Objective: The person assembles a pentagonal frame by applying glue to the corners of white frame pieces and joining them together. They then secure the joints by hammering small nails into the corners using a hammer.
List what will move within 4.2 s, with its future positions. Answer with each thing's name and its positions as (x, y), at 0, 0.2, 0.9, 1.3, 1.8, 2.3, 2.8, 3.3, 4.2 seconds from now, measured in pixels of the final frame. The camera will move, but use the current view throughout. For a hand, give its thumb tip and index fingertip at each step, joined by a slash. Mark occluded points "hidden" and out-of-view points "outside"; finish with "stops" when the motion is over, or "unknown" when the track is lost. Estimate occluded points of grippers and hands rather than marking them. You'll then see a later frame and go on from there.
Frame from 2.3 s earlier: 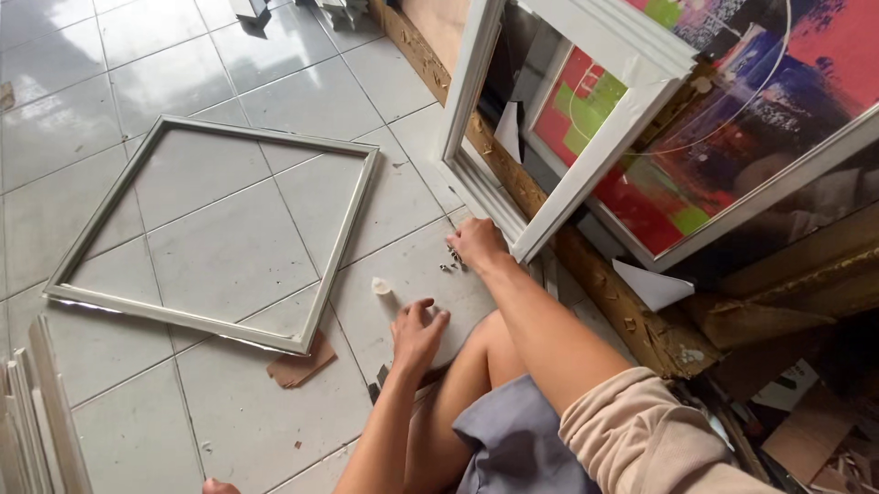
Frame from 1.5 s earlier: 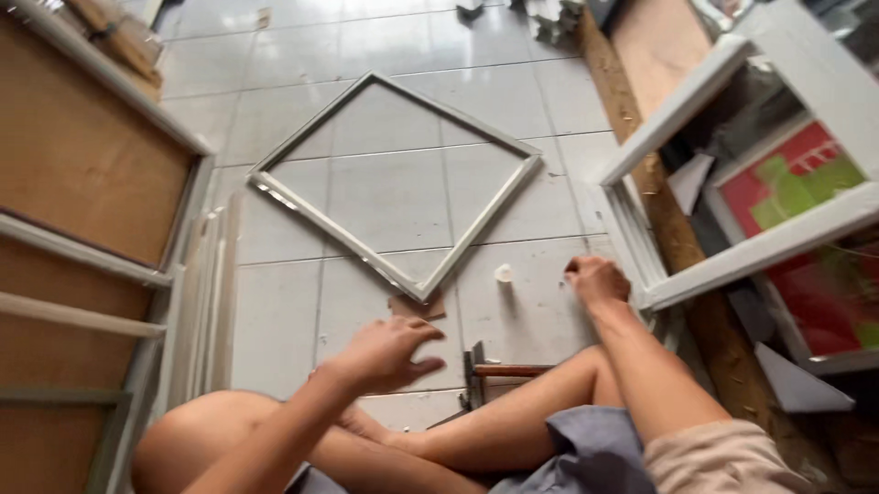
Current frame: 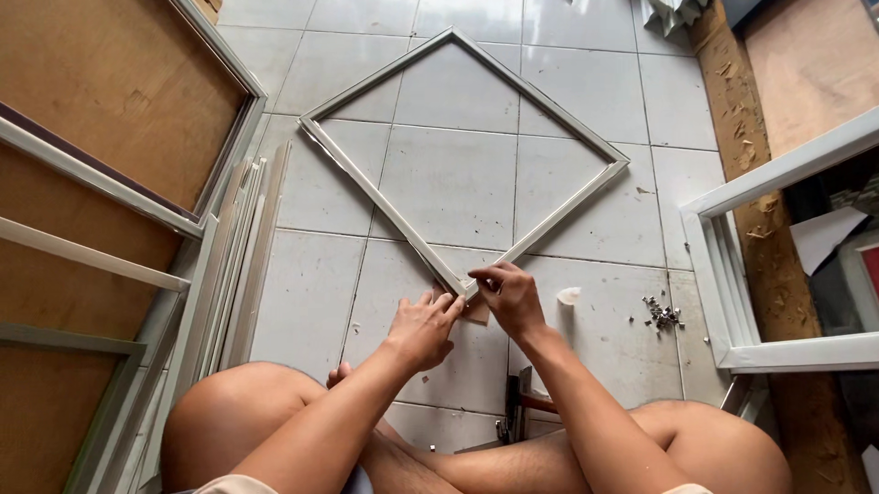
wooden-handled hammer: (533, 402) (533, 402) (533, 402) (527, 404) (488, 293) (484, 287) (483, 292) (478, 296) (533, 368)
small metal nail: (478, 281) (475, 283) (464, 292) (463, 295) (457, 291) (459, 293) (459, 294) hidden hidden
left hand: (449, 346)/(461, 301) (451, 344)/(465, 300) (452, 340)/(463, 305) (450, 343)/(465, 303) (443, 341)/(456, 298) (448, 344)/(458, 299) (447, 346)/(457, 303) (448, 347)/(457, 304) (470, 348)/(491, 306)
right hand: (479, 282)/(468, 273) (474, 292)/(461, 280) (480, 286)/(483, 256) (530, 408)/(543, 400) (493, 304)/(481, 268) (484, 305)/(477, 271) (482, 303)/(471, 270) (482, 307)/(468, 277) (615, 320)/(608, 308)

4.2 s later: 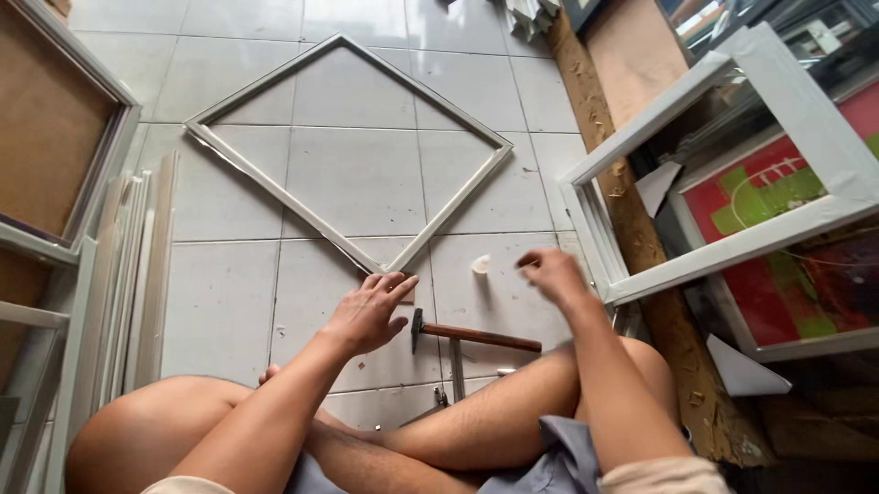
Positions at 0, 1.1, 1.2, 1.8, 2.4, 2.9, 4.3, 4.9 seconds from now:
white picture frame: (353, 151) (359, 145) (363, 142) (363, 136) (365, 138) (359, 143) stops
wooden-handled hammer: (467, 335) (467, 335) (467, 335) (467, 335) (467, 335) (465, 298) (407, 277) (408, 267)
left hand: (402, 321)/(415, 280) (389, 317)/(384, 283) (386, 318)/(384, 282) (389, 319)/(384, 278) (390, 322)/(385, 280) (383, 327)/(385, 281) (392, 327)/(385, 280) (392, 326)/(385, 279)
right hand: (522, 275)/(516, 267) (397, 262)/(393, 253) (397, 266)/(389, 256) (392, 270)/(385, 236) (401, 267)/(398, 237) (426, 292)/(428, 284) (409, 290)/(393, 264) (411, 280)/(396, 248)

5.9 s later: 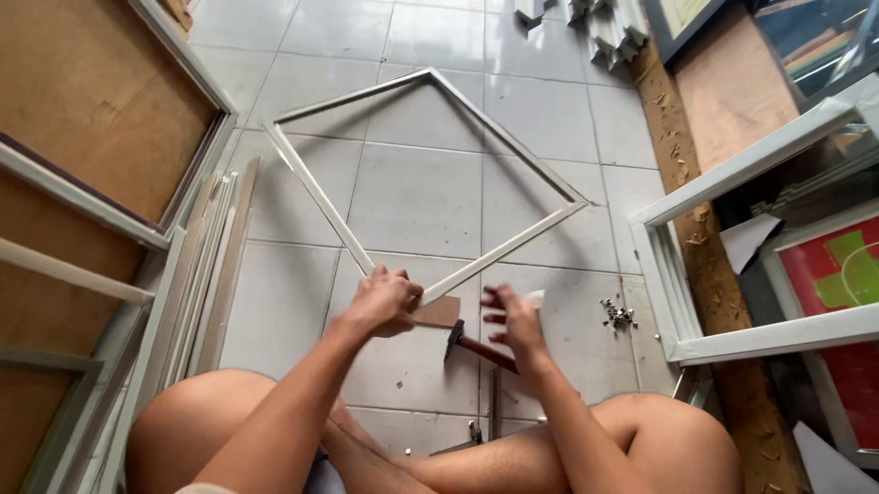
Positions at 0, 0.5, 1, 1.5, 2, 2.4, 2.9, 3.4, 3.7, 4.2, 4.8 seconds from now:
white picture frame: (426, 181) (428, 188) (436, 171) (442, 170) (450, 177) (450, 177) (448, 175) stops
small metal nail: hidden hidden hidden hidden hidden hidden (490, 265) (467, 279) (454, 286) (433, 298) (433, 296)
left hand: (416, 318)/(419, 307) (276, 256)/(309, 252) (426, 250)/(415, 258) (415, 271)/(397, 268) (448, 320)/(451, 284) (409, 312)/(416, 280) (428, 358)/(435, 327) (430, 360)/(436, 331) (436, 357)/(437, 333) (436, 361)/(436, 335) (431, 362)/(431, 336)
right hand: (502, 283)/(486, 289) (573, 274)/(548, 271) (445, 285)/(431, 294) (509, 290)/(511, 287) (626, 299)/(622, 293) (612, 302)/(609, 302) (488, 264)/(496, 258) (445, 293)/(435, 284) (440, 296)/(432, 289) (441, 298)/(437, 266) (478, 354)/(486, 342)

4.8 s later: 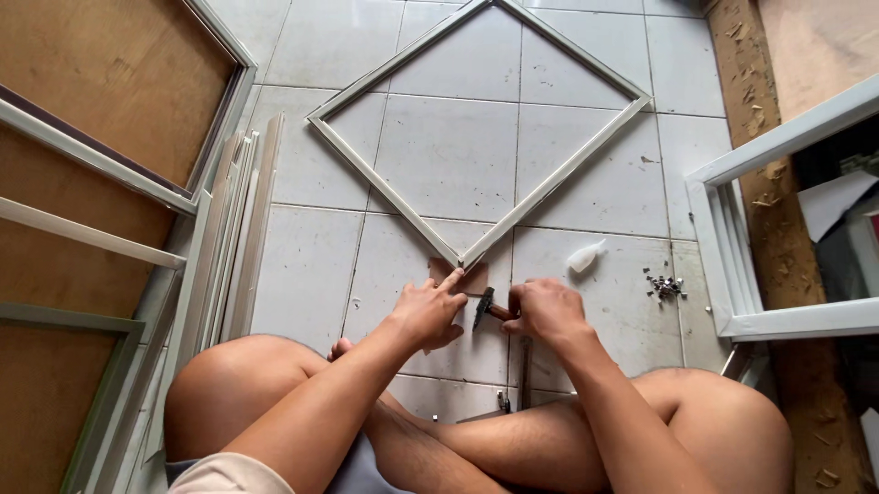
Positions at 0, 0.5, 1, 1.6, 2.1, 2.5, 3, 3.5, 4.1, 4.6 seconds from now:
wooden-handled hammer: (508, 317) (493, 269) (482, 272) (478, 267) (476, 271) (475, 278) (475, 272) (493, 281) (548, 330) (548, 330)
small white glue bottle: (584, 258) (584, 258) (584, 258) (584, 258) (584, 258) (584, 258) (584, 258) (584, 258) (580, 265) (604, 253)
left hand: (458, 332)/(458, 305) (460, 334)/(451, 311) (468, 350)/(447, 325) (473, 352)/(447, 322) (473, 353)/(444, 317) (471, 357)/(442, 317) (473, 360)/(445, 317) (471, 352)/(449, 328) (457, 323)/(449, 309) (456, 328)/(456, 314)
right hand: (508, 325)/(516, 312) (498, 285)/(491, 248) (489, 283)/(475, 254) (480, 278)/(469, 265) (485, 286)/(467, 256) (484, 291)/(467, 259) (488, 284)/(469, 252) (506, 291)/(489, 257) (574, 257)/(590, 269) (594, 255)/(614, 245)

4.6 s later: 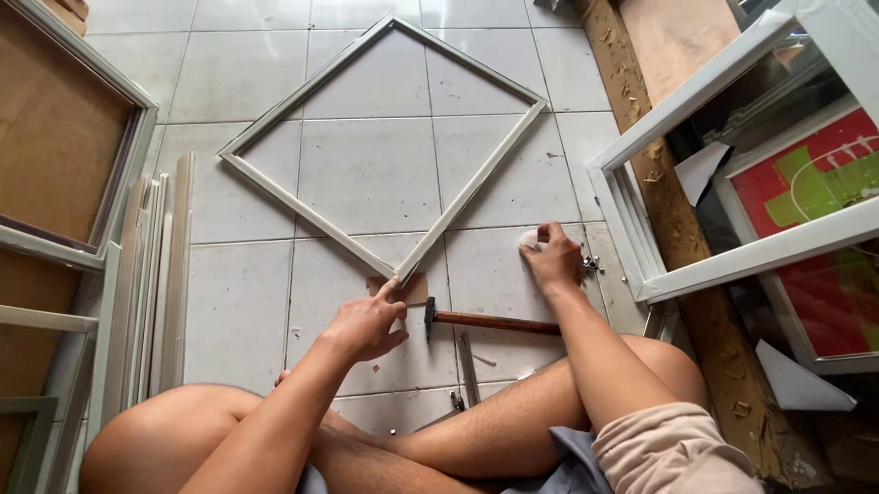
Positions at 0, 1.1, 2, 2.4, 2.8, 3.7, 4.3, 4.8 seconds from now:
wooden-handled hammer: (492, 321) (492, 321) (492, 321) (492, 321) (492, 321) (492, 321) (478, 317) (403, 284)
small metal nail: hidden (400, 271) (399, 270) (439, 274) (425, 273) (397, 272) stops
left hand: (401, 337)/(399, 323) (387, 320)/(385, 273) (393, 316)/(387, 270) (391, 315)/(388, 269) (391, 315)/(387, 273) (392, 315)/(388, 274) (386, 321)/(387, 275) (384, 317)/(389, 273)
right hand: (520, 246)/(536, 234) (402, 271)/(399, 266) (400, 272)/(399, 265) (437, 276)/(437, 270) (397, 272)/(398, 271) (402, 275)/(399, 269) (453, 313)/(464, 306) (430, 293)/(407, 260)

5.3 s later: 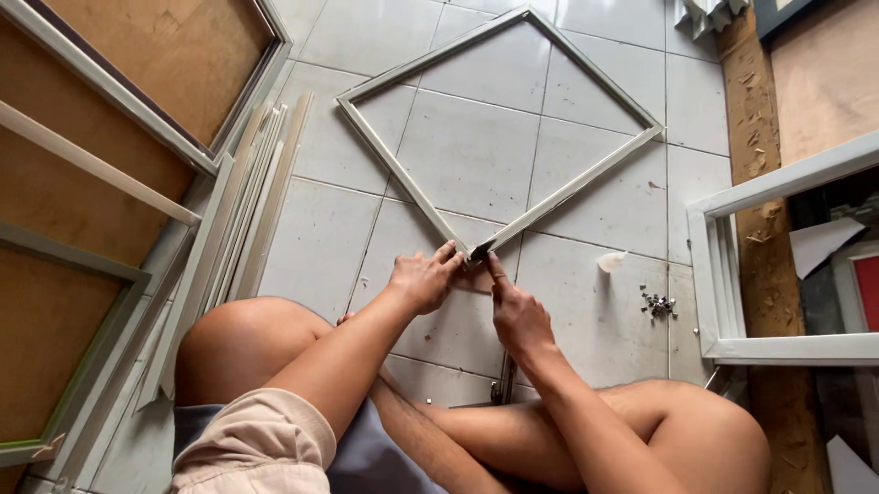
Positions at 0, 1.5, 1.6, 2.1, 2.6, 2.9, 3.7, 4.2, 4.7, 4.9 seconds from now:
white picture frame: (499, 129) (498, 131) (497, 131) (497, 131) (494, 140) (498, 166) (488, 130) (470, 130) (493, 138) (493, 138)
wooden-handled hammer: (494, 269) (485, 269) (488, 266) (527, 282) (562, 336) stops
left hand: (444, 288)/(458, 256) (446, 290)/(457, 259) (446, 288)/(458, 257) (449, 289)/(459, 257) (467, 282)/(465, 255) (378, 278)/(393, 283) (479, 232)/(469, 242) (453, 249)/(436, 241) (489, 265)/(494, 225) (457, 269)/(467, 249)
right hand: (498, 286)/(489, 253) (494, 287)/(480, 256) (493, 282)/(484, 247) (525, 294)/(524, 277) (533, 275)/(534, 273) (648, 238)/(598, 241) (485, 255)/(467, 259) (646, 241)/(631, 229) (644, 287)/(647, 284) (637, 284)/(640, 284)

